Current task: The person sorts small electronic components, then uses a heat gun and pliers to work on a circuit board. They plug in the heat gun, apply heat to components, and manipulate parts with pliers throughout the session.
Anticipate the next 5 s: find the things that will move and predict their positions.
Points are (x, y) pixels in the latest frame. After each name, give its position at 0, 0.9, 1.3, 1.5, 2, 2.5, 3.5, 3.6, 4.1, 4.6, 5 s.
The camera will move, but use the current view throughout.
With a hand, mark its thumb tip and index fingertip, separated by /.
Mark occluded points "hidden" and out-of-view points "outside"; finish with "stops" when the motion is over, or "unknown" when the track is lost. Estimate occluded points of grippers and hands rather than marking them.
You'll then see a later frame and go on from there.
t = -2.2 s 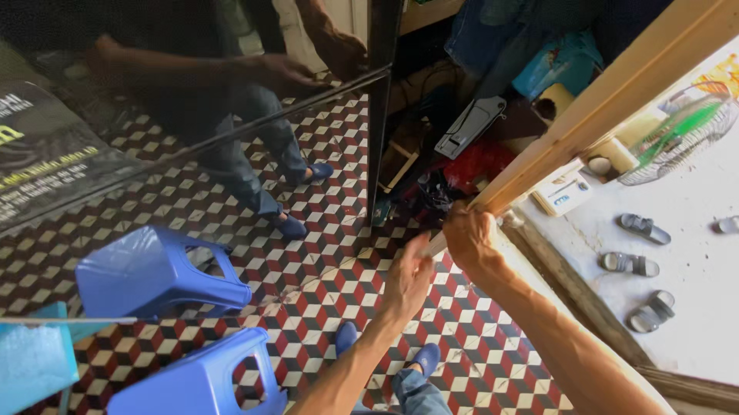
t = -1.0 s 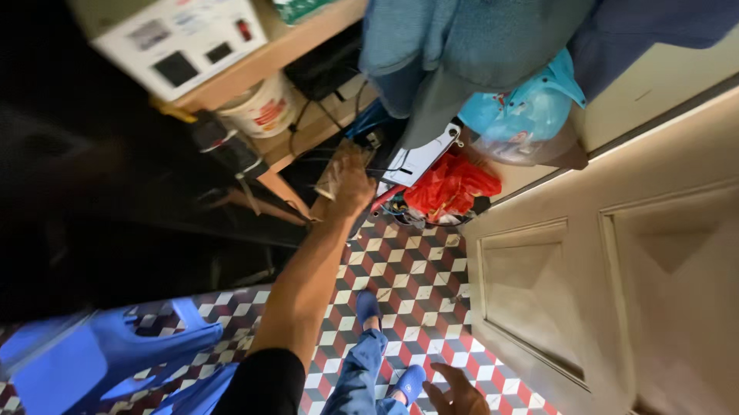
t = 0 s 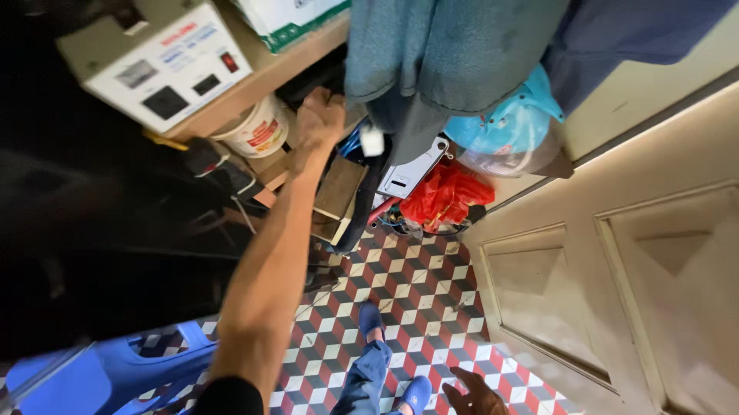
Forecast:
cream panelled wooden door: (595, 282) (713, 174) (705, 71) (542, 54) stops
white power strip with black cord: (372, 141) (668, 381) outside outside (651, 339) outside outside outside outside outside (528, 402)
left hand: (337, 96)/(333, 102) (665, 363)/(621, 343) outside outside (574, 109)/(552, 114) (587, 323)/(541, 308) outside outside unknown
right hand: (449, 390)/(450, 368) outside outside (682, 190)/(647, 183) (629, 218)/(596, 258) (531, 257)/(526, 265) (538, 202)/(564, 185) (529, 139)/(524, 136) outside (477, 368)/(467, 348) (602, 252)/(572, 272)

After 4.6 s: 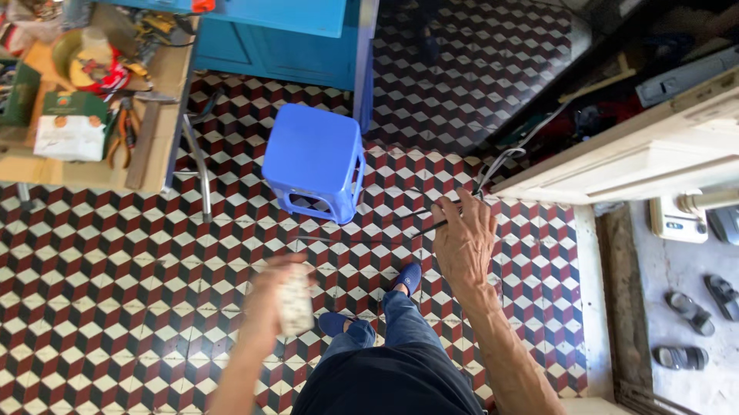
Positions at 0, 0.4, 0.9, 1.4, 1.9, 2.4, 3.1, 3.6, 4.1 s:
white power strip with black cord: (293, 300) (430, 266) hidden hidden hidden (473, 255) (537, 220) outside hidden
left hand: (289, 274)/(298, 262) (428, 253)/(411, 239) (503, 221)/(498, 197) (510, 236)/(511, 237) (483, 242)/(474, 241) (529, 172)/(519, 199) (411, 101)/(463, 142) (247, 217)/(334, 226) (336, 293)/(341, 302)
right hand: (439, 212)/(445, 201) (569, 213)/(544, 210) (568, 215)/(540, 209) (582, 211)/(547, 209) (537, 248)/(517, 241) (486, 291)/(486, 300) (490, 228)/(479, 217) (262, 397)/(249, 393) (433, 131)/(424, 129)

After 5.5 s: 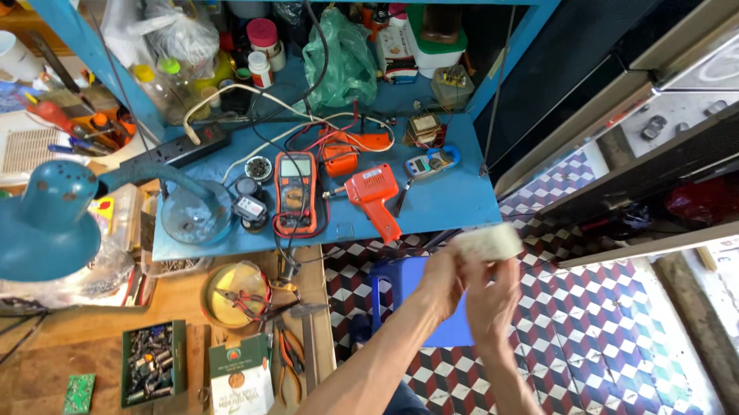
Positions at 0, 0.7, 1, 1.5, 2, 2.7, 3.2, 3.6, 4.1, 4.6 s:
white power strip with black cord: (487, 243) (496, 134) (490, 130) (430, 200) (433, 208) stops
left hand: (452, 243)/(468, 247) (488, 141)/(468, 109) (497, 132)/(479, 129) (427, 206)/(420, 218) (415, 316)/(416, 308) (326, 366)/(332, 360) (300, 363)/(307, 357) (298, 194)/(314, 189) (328, 352)/(337, 340) (399, 381)/(395, 338)
right hand: (477, 256)/(490, 243) (506, 146)/(494, 139) (503, 169)/(501, 154) (518, 232)/(527, 225) (421, 240)/(422, 234) (336, 281)/(338, 278) (342, 277)/(338, 283) (355, 312)/(357, 324) (403, 192)/(382, 188) (483, 196)/(483, 195)

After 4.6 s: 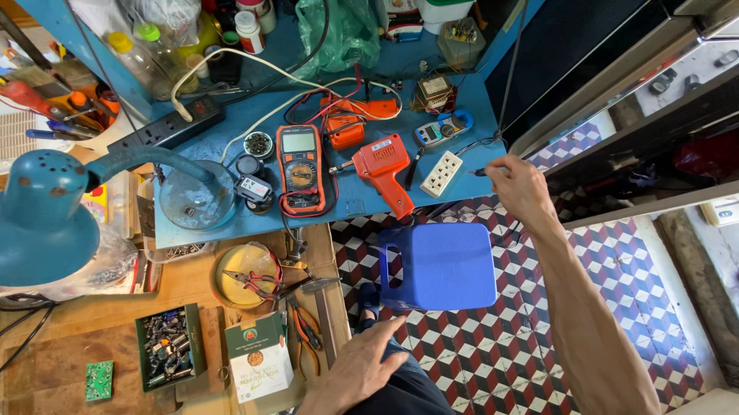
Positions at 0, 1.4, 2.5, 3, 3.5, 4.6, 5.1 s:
orange-red soldering gun: (382, 165) (388, 164) (432, 273) (364, 400) (376, 363) outside outside
left hand: (405, 357)/(399, 314) (365, 322)/(353, 306) (351, 307)/(352, 290) (242, 374)/(261, 341) (186, 407)/(213, 379) (161, 413)/(180, 406) (190, 396)/(215, 385)
right hand: (489, 168)/(488, 166) (385, 207)/(404, 184) (402, 281)/(395, 266) (342, 382)/(333, 344) (369, 345)/(344, 347) (322, 400)/(301, 385) outside/(291, 386)

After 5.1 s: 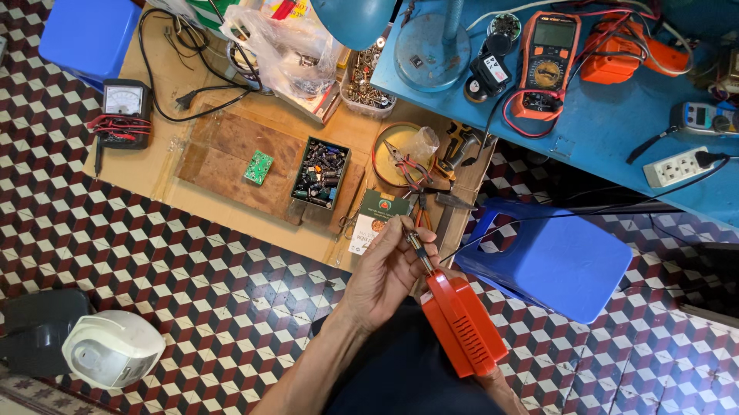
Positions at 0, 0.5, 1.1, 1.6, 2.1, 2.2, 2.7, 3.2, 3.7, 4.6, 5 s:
orange-red soldering gun: (463, 324) (389, 266) (297, 193) (275, 177) (269, 186) (267, 186) (264, 186) (263, 179) (271, 178) (289, 176) (298, 152)
red and grey long-nose pliers: (406, 165) (406, 165) (406, 173) (397, 182) (355, 175) (355, 176) (351, 180) (354, 182) (366, 194) (335, 179) (294, 147)
left hand: (389, 220)/(410, 225) (403, 252)/(390, 236) (307, 212)/(299, 171) (276, 198)/(282, 150) (271, 205)/(284, 160) (269, 206)/(283, 161) (261, 204)/(283, 162) (252, 196)/(286, 160) (272, 197)/(282, 149) (301, 198)/(287, 151) (304, 200)/(303, 159)
right hand: (458, 307)/(438, 269) (387, 282)/(407, 242) (401, 183)/(407, 171) (380, 180)/(381, 174) (334, 180)/(339, 170) (333, 181)/(337, 172) (329, 185)/(333, 174) (331, 188)/(336, 174) (349, 196)/(355, 189) (325, 170)/(310, 185) (291, 139)/(275, 148)

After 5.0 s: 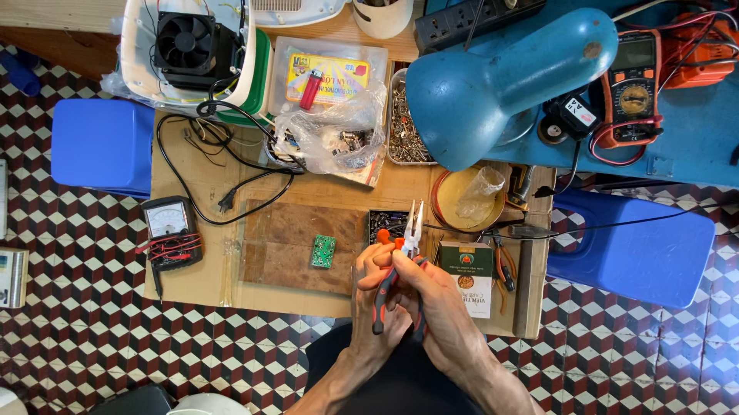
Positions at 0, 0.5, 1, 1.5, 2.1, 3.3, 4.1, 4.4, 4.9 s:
orange-red soldering gun: (387, 248) (386, 255) (385, 256) (385, 258) (387, 258) (408, 266) (463, 276) (480, 280) (527, 299)
red and grey long-nose pliers: (405, 263) (419, 264) (423, 264) (426, 264) (435, 265) (495, 245) (710, 148) (705, 123) (705, 123)
left hand: (413, 297)/(398, 256) (402, 289)/(380, 247) (407, 293)/(379, 246) (410, 288)/(381, 247) (409, 285)/(383, 246) (433, 286)/(397, 240) (490, 304)/(454, 243) (519, 302)/(468, 250) (505, 292)/(491, 274)
right hand: (402, 257)/(382, 267) (419, 249)/(396, 265) (424, 250)/(395, 266) (428, 250)/(400, 265) (436, 248)/(413, 268) (481, 248)/(466, 260) (681, 153)/(706, 147) (651, 176)/(675, 151) (511, 294)/(508, 262)

